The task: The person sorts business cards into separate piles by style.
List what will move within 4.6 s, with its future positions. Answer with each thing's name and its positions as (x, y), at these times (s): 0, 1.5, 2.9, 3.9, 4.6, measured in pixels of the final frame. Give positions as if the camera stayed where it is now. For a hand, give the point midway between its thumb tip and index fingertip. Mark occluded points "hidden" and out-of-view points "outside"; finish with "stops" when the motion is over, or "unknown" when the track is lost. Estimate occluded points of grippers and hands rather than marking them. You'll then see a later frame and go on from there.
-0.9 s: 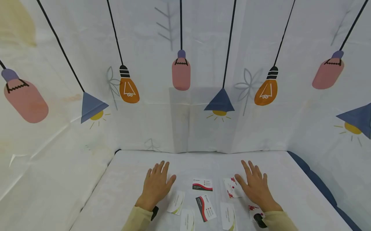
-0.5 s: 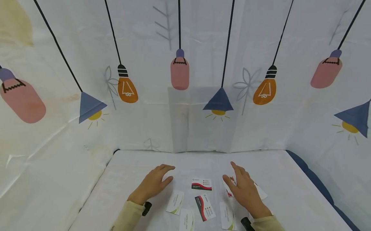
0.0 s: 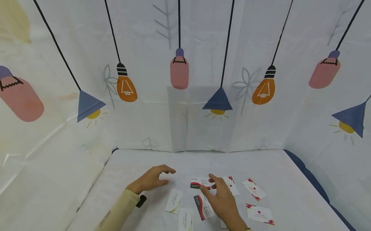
white business card with yellow-green curve: (174, 201) (174, 201) (176, 195) (175, 192) (173, 191)
left hand: (171, 179) (176, 197) (171, 191) (169, 190) (166, 191)
right hand: (204, 182) (189, 202) (183, 197) (181, 198) (180, 192)

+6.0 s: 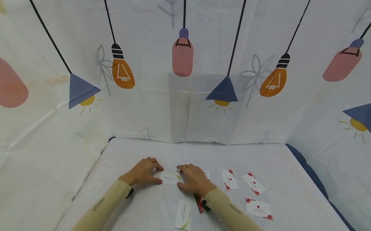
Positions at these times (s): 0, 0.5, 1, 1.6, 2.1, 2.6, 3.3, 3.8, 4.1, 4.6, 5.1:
white business card with yellow-green curve: (183, 214) (183, 214) (183, 214) (183, 214) (183, 214) (183, 214) (183, 214) (183, 214) (184, 214) (186, 214) (187, 208)
left hand: (162, 179) (162, 174) (162, 174) (162, 174) (166, 175) (173, 183) (183, 202) (186, 209) (187, 210) (185, 208) (180, 205)
right hand: (177, 177) (177, 173) (177, 173) (178, 173) (181, 174) (187, 185) (187, 213) (189, 218) stops

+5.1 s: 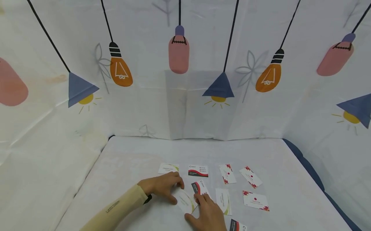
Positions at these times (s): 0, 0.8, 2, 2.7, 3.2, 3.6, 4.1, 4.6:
white business card with yellow-green curve: (186, 202) (184, 200) (182, 192) (178, 177) (170, 166) stops
left hand: (179, 199) (177, 199) (176, 189) (171, 176) (163, 164) (161, 163) (163, 165) (163, 166)
right hand: (190, 210) (188, 208) (192, 198) (187, 181) (179, 168) stops

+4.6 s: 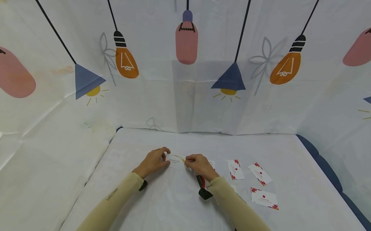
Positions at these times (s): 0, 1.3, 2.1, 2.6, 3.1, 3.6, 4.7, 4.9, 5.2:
left hand: (169, 160) (170, 159) (180, 166) (191, 172) (205, 177) (216, 183) (230, 191) (232, 192) (233, 193)
right hand: (185, 163) (186, 161) (197, 170) (208, 177) (217, 189) (229, 195) (232, 207) stops

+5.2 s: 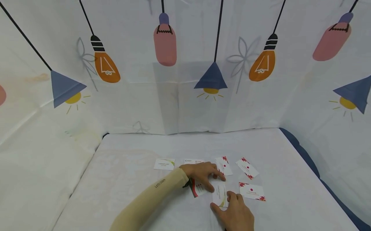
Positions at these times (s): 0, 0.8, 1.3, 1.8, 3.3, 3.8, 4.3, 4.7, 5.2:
white business card with yellow-green curve: (219, 195) (217, 195) (217, 194) (216, 193) (211, 185) (205, 182) (191, 179) (183, 174) (175, 166)
left hand: (221, 189) (220, 190) (220, 190) (219, 189) (208, 177) (199, 176) (184, 174) (176, 169) (167, 161)
right hand: (220, 206) (220, 206) (220, 205) (220, 204) (222, 191) (216, 187) (202, 182) (194, 177) (184, 168)

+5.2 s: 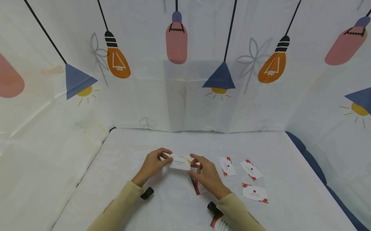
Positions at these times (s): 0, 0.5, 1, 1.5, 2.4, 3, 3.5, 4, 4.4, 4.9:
white business card with yellow-green curve: (181, 163) (172, 157) (171, 157) (170, 158) (171, 159) stops
left hand: (172, 158) (163, 153) (161, 154) (160, 156) (160, 158) (159, 157) (162, 159) (172, 163) (181, 167) (189, 172)
right hand: (189, 166) (179, 160) (176, 161) (176, 162) (177, 164) (177, 162) (183, 162) (192, 167) (198, 174) (202, 182)

